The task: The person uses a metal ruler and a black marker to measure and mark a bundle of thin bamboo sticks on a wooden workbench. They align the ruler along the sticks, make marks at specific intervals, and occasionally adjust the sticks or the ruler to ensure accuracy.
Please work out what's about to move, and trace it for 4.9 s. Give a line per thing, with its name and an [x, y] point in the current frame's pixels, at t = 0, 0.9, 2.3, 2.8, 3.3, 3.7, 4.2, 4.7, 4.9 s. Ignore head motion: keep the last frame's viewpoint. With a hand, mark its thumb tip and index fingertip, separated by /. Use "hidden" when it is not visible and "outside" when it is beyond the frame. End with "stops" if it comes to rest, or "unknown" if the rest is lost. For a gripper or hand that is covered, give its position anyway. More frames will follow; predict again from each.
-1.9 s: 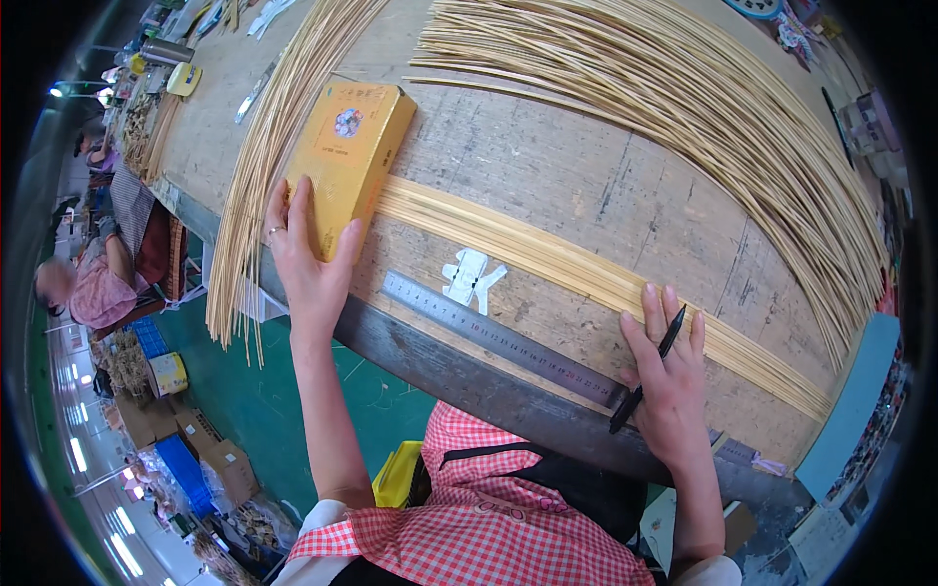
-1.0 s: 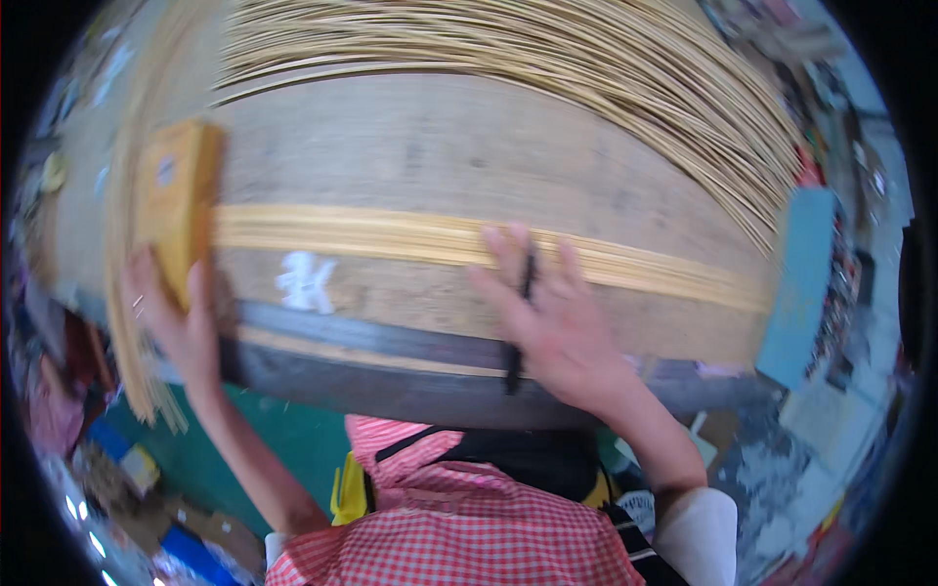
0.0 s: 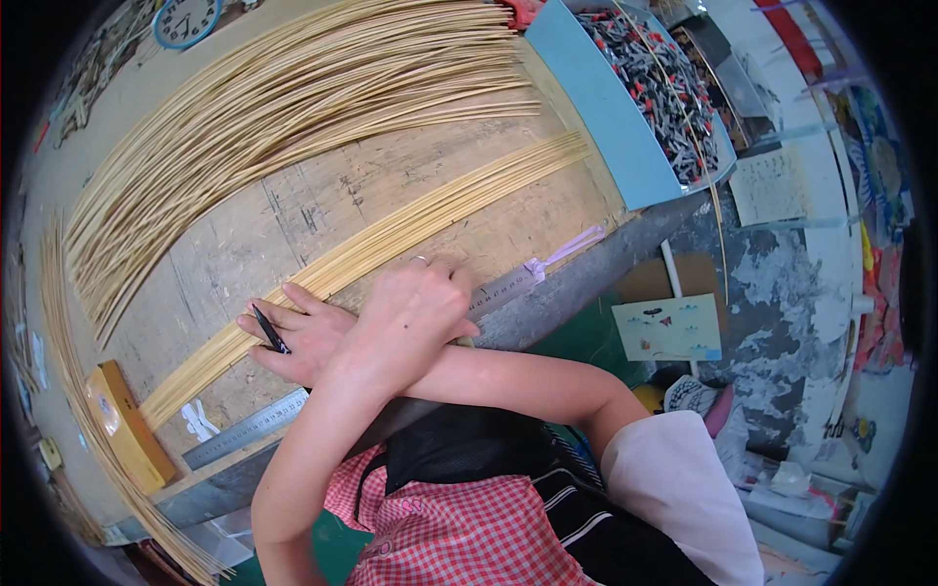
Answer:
black marker with cap on its end: [278, 340] [289, 308] [331, 353] [266, 376] [276, 367] [270, 366] [284, 399] [276, 375] [288, 397]
small flat green block: [466, 340] hidden [237, 354] stops
left hand: [459, 330]/[448, 297] [332, 348]/[323, 313] [251, 384]/[233, 343] stops
right hand: [283, 372]/[259, 345] [317, 370]/[266, 347] [328, 375]/[290, 351] [247, 396]/[249, 348] [259, 370]/[239, 342] [254, 368]/[235, 339] [266, 396]/[247, 372] [255, 371]/[237, 348] [265, 389]/[250, 369]

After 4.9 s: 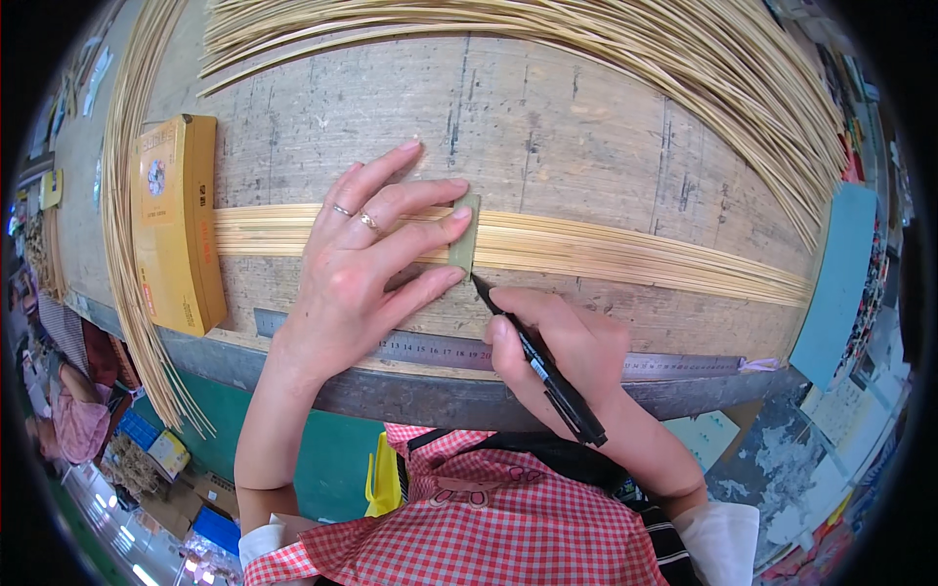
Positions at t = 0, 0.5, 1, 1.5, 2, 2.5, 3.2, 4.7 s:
black marker with cap on its end: [539, 360] [542, 332] [539, 304] [550, 375] [700, 308] [687, 307] [688, 309] [706, 301]
small flat green block: [463, 234] [463, 233] [462, 232] [462, 233] [445, 232] [432, 232] [433, 230] [412, 226]
right hand: [493, 318]/[496, 286] [496, 289]/[501, 258] [492, 263]/[503, 227] [508, 345]/[509, 310] [666, 296]/[678, 275] [669, 301]/[662, 271] [662, 289]/[664, 278] [686, 277]/[694, 262]

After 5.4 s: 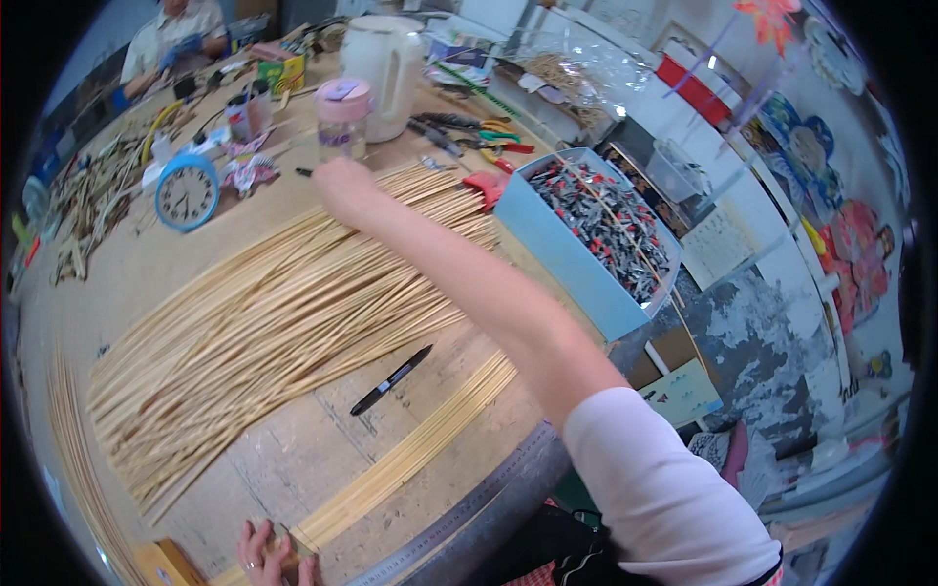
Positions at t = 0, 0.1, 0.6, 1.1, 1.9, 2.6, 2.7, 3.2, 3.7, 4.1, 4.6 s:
black marker: [311, 174] [302, 176] [256, 170] [258, 364] [301, 425] [324, 428] [330, 432] [315, 517] [387, 520] [392, 512] [397, 509]
black marker cap: [303, 171] [295, 172] [245, 170] [229, 363] [254, 434] [272, 435] [278, 438] [312, 514] stops
small flat green block: [287, 545] [284, 544] hidden hidden [275, 537] [290, 538] [292, 534] [297, 537] [301, 533] stops
left hand: [305, 555]/[285, 536] [304, 556]/[284, 537] [301, 556]/[274, 531] [290, 547]/[267, 524] [294, 548]/[270, 525] [312, 554]/[288, 541] [317, 551]/[293, 539] [321, 556]/[296, 537] [320, 555]/[299, 532] stops
right hand: [325, 192]/[321, 192] [318, 190]/[313, 189] [278, 182]/[276, 171] [278, 367]/[271, 364] [299, 441]/[286, 427] [311, 443]/[304, 429] [308, 453]/[313, 433] [354, 475]/[295, 466] [424, 519]/[390, 518] [414, 506]/[376, 494] [429, 505]/[377, 488]

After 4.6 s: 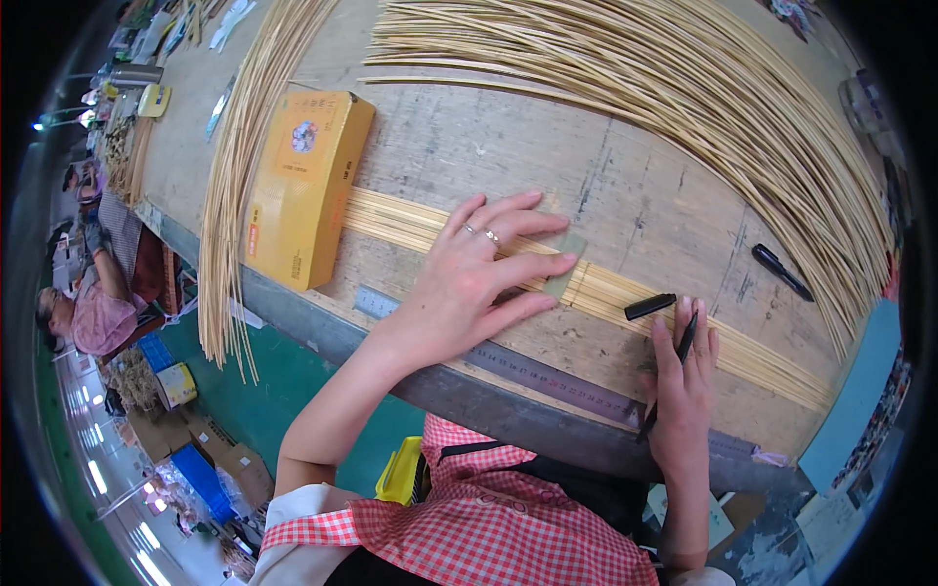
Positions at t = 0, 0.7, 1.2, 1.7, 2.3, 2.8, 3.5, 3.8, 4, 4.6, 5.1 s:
black marker: [671, 371] [664, 372] [655, 383] [622, 343] [604, 378] [740, 401] [721, 390] [723, 389] [723, 389] [720, 386] [717, 383]
small flat green block: [564, 268] [562, 267] [565, 268] [564, 269] [564, 269] [557, 267] [539, 258] [543, 259] [543, 260] [569, 315] [677, 324]
left hand: [543, 308]/[568, 267] [540, 306]/[570, 264] [539, 307]/[570, 264] [537, 306]/[570, 264] [537, 306]/[571, 265] [533, 303]/[561, 264] [510, 289]/[551, 257] [514, 289]/[552, 258] [514, 289]/[552, 258] [542, 341]/[582, 305] [649, 345]/[694, 313]
right hand: [645, 379]/[654, 321] [633, 377]/[649, 320] [625, 354]/[652, 309] [588, 316]/[608, 294] [582, 346]/[591, 330] [697, 385]/[712, 351] [710, 398]/[721, 348] stops

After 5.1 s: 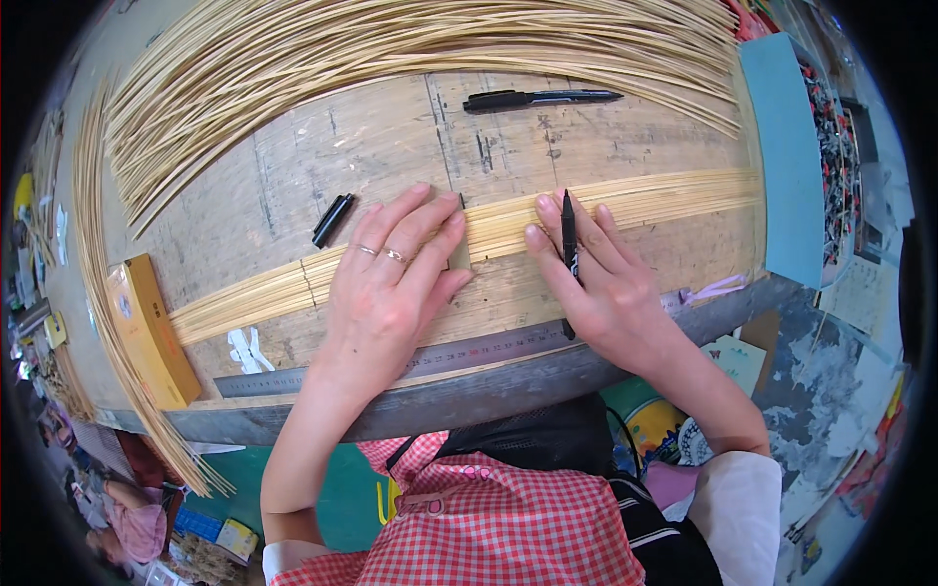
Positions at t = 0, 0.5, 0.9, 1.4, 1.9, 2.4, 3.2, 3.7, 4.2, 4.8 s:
black marker: [569, 264] [569, 263] [583, 264] [558, 271] [552, 288] [569, 317] [677, 250] [685, 226] [673, 226] [666, 224]
small flat green block: [459, 242] [471, 238] [469, 237] [474, 245] [473, 242] [472, 239] [468, 242] [457, 244] [515, 226] [617, 207]
left hand: [451, 279]/[461, 221] [471, 279]/[467, 233] stops
right hand: [567, 280]/[539, 229] [563, 283]/[537, 233] [554, 289]/[540, 226] [523, 262]/[516, 220] [517, 270]/[512, 231] [532, 298]/[528, 260] [629, 263]/[616, 218] [667, 234]/[654, 199] [662, 237]/[652, 199] [657, 245]/[652, 200]

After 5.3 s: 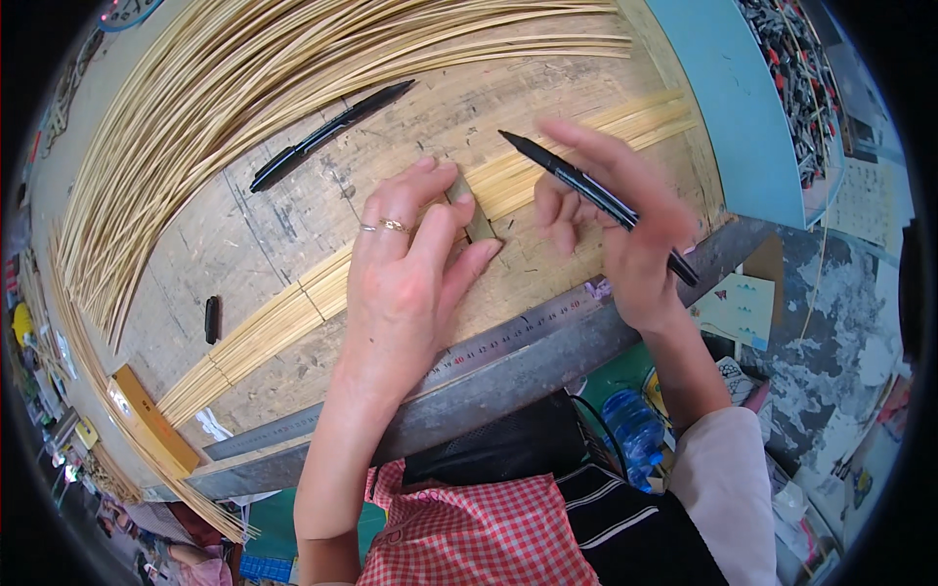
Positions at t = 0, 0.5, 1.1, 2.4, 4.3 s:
black marker: [601, 201] [583, 212] [570, 236] [639, 286] [340, 460]
black marker cap: [213, 319] [213, 319] [213, 319] [213, 319] [275, 458]
small flat green block: [471, 207] [470, 206] [471, 209] [467, 214] [332, 392]
left hand: [481, 250]/[464, 211] [481, 248]/[461, 214] [481, 248]/[461, 214] [493, 236]/[477, 203] [282, 454]/[272, 439]
right hand: [674, 217]/[536, 132] [530, 207]/[519, 172] [514, 221]/[503, 195] [594, 266]/[582, 240] [330, 476]/[286, 452]

